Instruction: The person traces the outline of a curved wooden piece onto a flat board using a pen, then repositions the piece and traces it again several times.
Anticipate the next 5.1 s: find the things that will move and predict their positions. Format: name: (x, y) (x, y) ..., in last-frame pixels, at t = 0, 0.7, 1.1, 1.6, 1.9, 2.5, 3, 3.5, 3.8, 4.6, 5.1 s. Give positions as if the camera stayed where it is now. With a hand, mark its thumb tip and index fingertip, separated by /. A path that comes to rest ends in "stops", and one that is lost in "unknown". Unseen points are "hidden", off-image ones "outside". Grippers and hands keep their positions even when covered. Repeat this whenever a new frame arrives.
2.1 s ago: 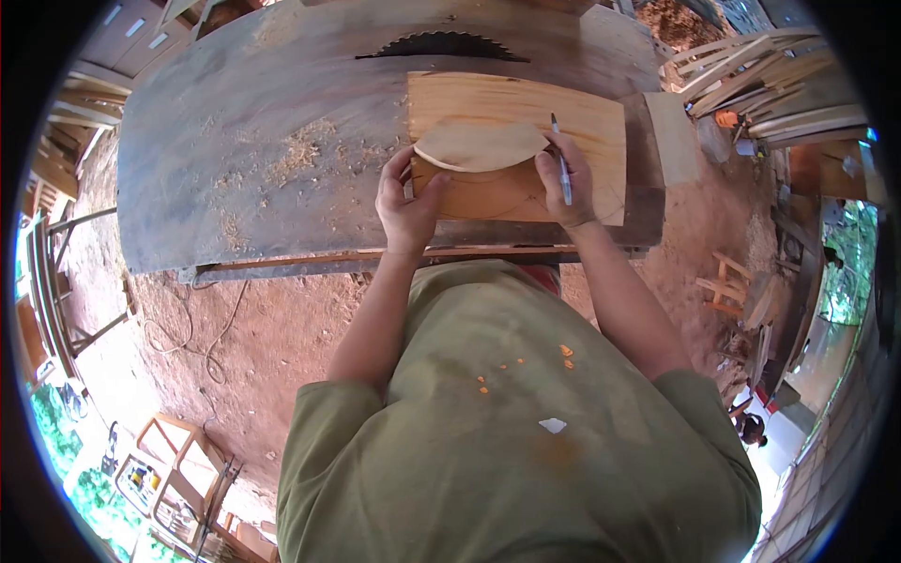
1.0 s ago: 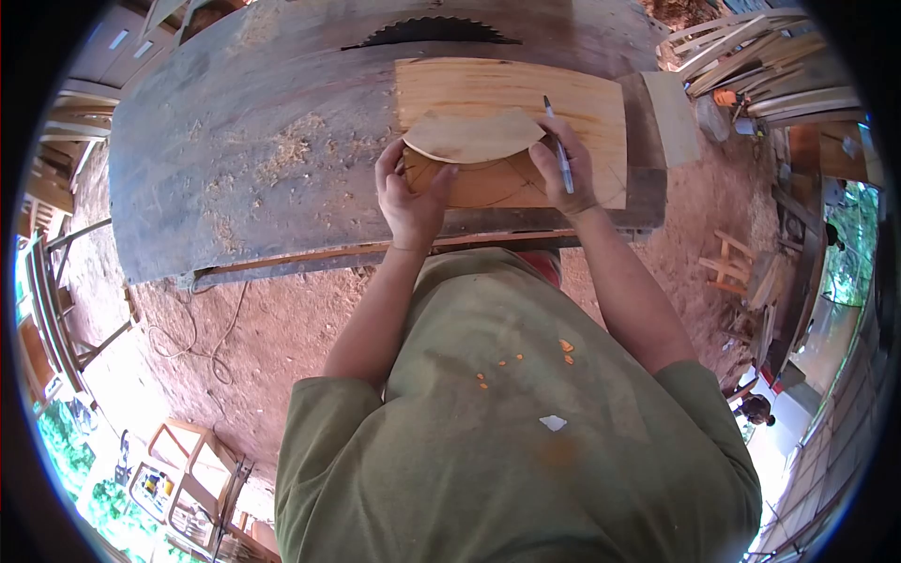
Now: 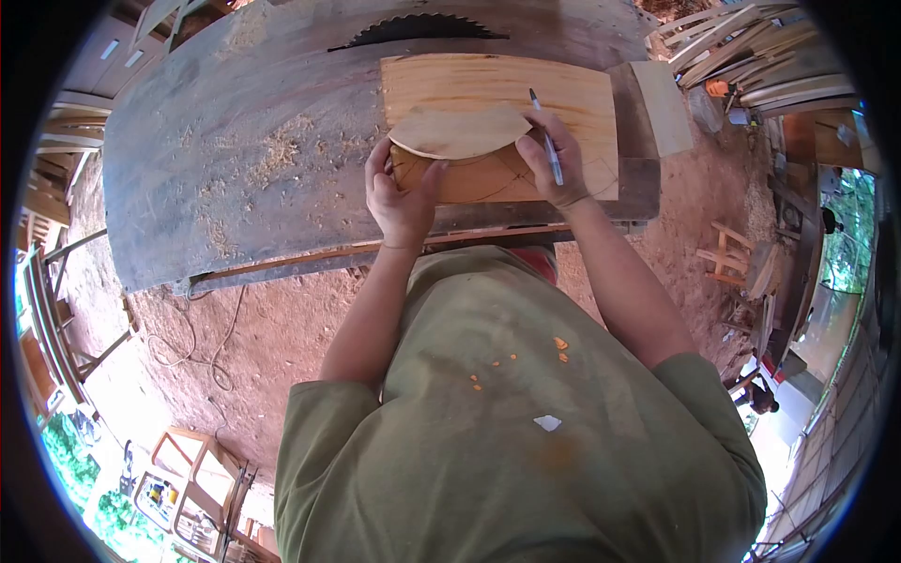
right hand: (518, 139)/(522, 114) (519, 139)/(520, 116) (520, 139)/(522, 115) (520, 139)/(523, 113) (519, 138)/(523, 113) (518, 142)/(523, 113) (496, 153)/(512, 118) (494, 160)/(513, 117) (498, 161)/(514, 121) (509, 146)/(513, 109) (500, 151)/(508, 111)

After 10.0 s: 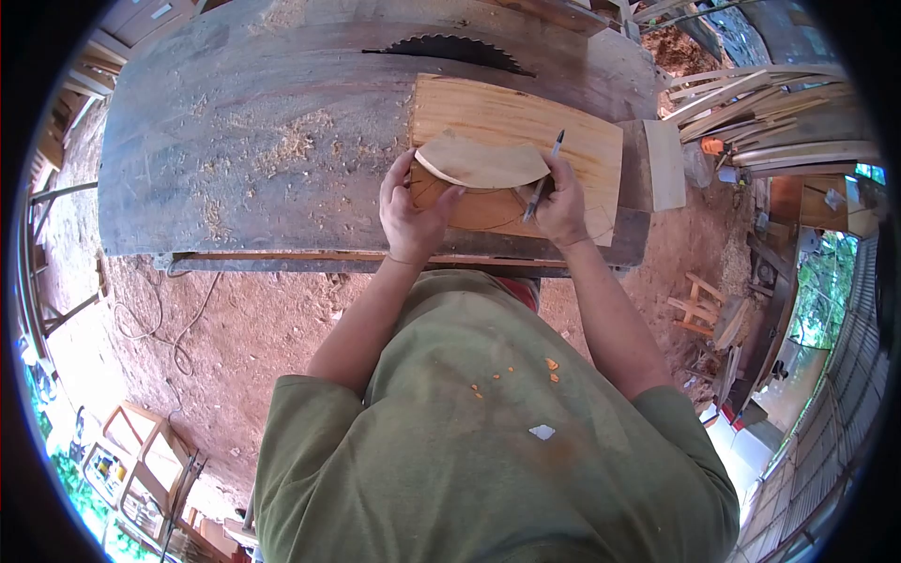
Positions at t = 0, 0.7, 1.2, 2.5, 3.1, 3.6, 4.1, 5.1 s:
silver-blue pen: (543, 177) (567, 170) (554, 91) (451, 101) (471, 101) (494, 134) (525, 131) (559, 128)
left hand: (458, 187)/(421, 160) (456, 190)/(411, 155) (530, 242)/(501, 219) (529, 253)/(500, 213) (530, 255)/(494, 225) stops
right hand: (516, 180)/(531, 149) (529, 176)/(545, 142) (540, 80)/(524, 84) (439, 111)/(444, 114) (456, 110)/(456, 112) (484, 133)/(473, 129) (512, 131)/(503, 130) (551, 131)/(543, 135)

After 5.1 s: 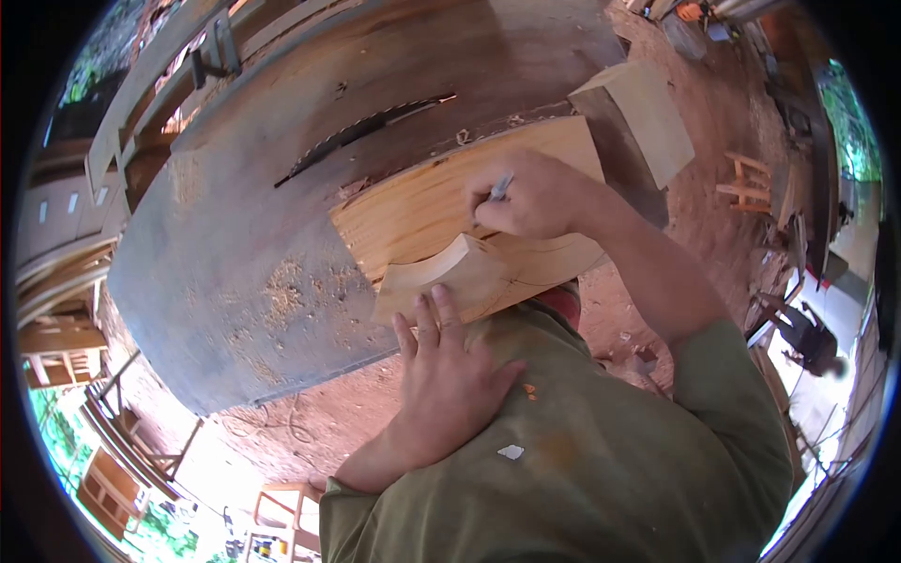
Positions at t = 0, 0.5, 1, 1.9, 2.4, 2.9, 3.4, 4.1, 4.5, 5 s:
curved wooden block: (442, 280) (449, 279) (451, 280) (414, 301) (419, 295) (420, 288) (386, 319) hidden hidden hidden
silver-blue pen: (496, 194) (535, 245) (549, 238) (410, 339) (421, 337) (421, 364) (442, 355) (472, 342) (507, 325) (529, 298)
left hand: (517, 366)/(466, 351) (516, 358)/(464, 345) (514, 352)/(469, 341) (533, 323)/(487, 307) (530, 329)/(487, 307) (528, 322)/(483, 303) (537, 345)/(483, 308) (538, 354)/(461, 308) (538, 347)/(453, 311) (541, 334)/(460, 304)
right hand: (486, 211)/(482, 212) (522, 250)/(508, 238) (538, 244)/(525, 233) (427, 357)/(400, 331) (422, 351)/(400, 321) (404, 360)/(382, 333) (423, 346)/(406, 324) (463, 344)/(443, 323) (486, 327)/(476, 317) (502, 307)/(496, 297)

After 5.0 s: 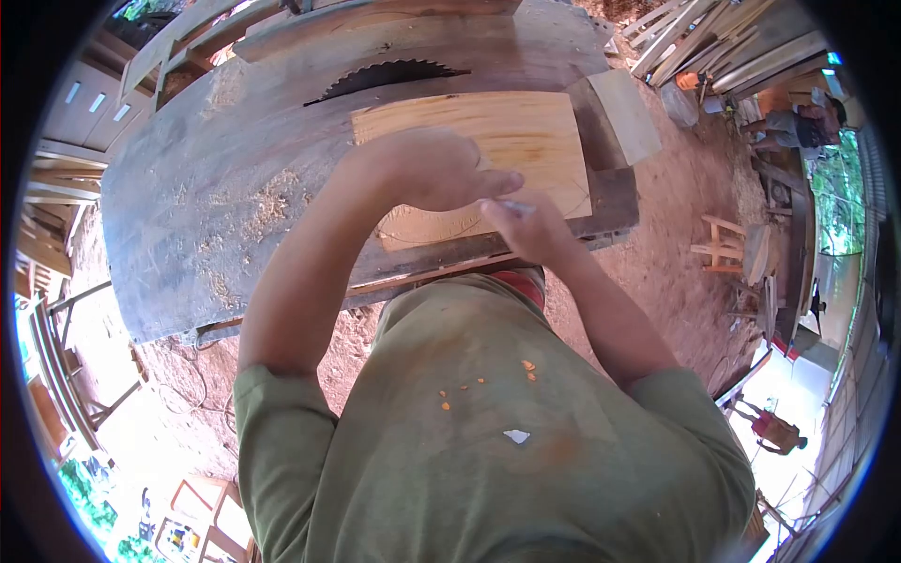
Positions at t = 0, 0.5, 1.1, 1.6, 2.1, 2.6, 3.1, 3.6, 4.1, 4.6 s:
silver-blue pen: (510, 207) (529, 185) (541, 170) (527, 201) (495, 230) (508, 222) (451, 239) (390, 254) (389, 252) (433, 245)
right hand: (484, 210)/(479, 205) (499, 189)/(490, 184) (519, 165)/(511, 166) (511, 185)/(507, 176) (479, 217)/(483, 197) (488, 208)/(489, 192) (443, 240)/(434, 216) (375, 248)/(373, 222) (380, 245)/(380, 223) (416, 238)/(412, 220)

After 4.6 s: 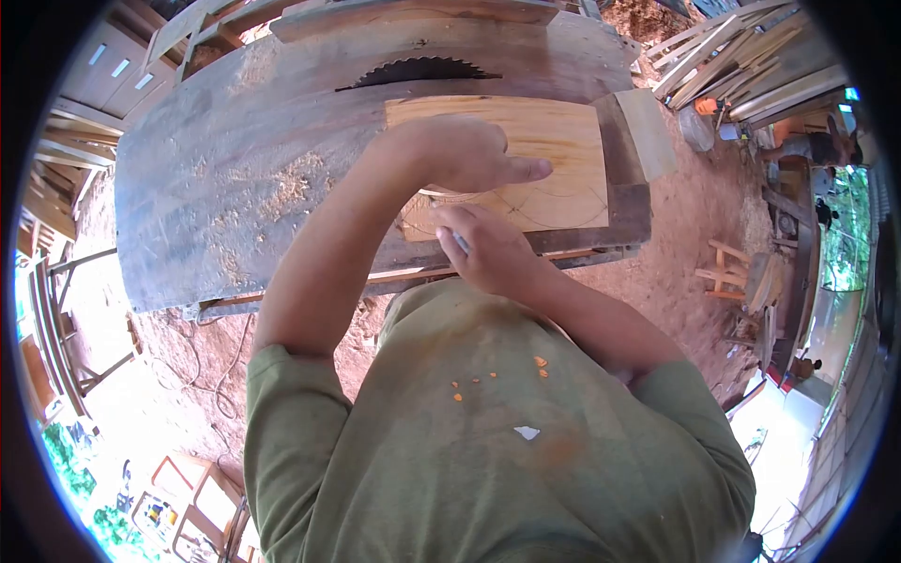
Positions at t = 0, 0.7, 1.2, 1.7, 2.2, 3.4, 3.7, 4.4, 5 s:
curved wooden block: hidden hidden hidden hidden (462, 185) (494, 169) stops
silver-blue pen: (458, 238) (421, 239) (459, 227) (465, 226) (505, 215) (532, 206) (513, 221) (524, 215) (534, 210)
left hand: (555, 171)/(477, 164) (550, 170)/(470, 166) (549, 176)/(469, 171) (554, 172)/(467, 170) (551, 161)/(467, 165) (505, 164)/(459, 153) (492, 161)/(453, 151) (491, 159)/(455, 151) (490, 151)/(453, 145)
right hand: (441, 230)/(439, 211) (409, 228)/(408, 209) (453, 228)/(445, 210) (451, 223)/(441, 207) (492, 211)/(482, 202) (527, 201)/(520, 187) (503, 212)/(512, 193) (515, 204)/(521, 188) (525, 202)/(522, 195)

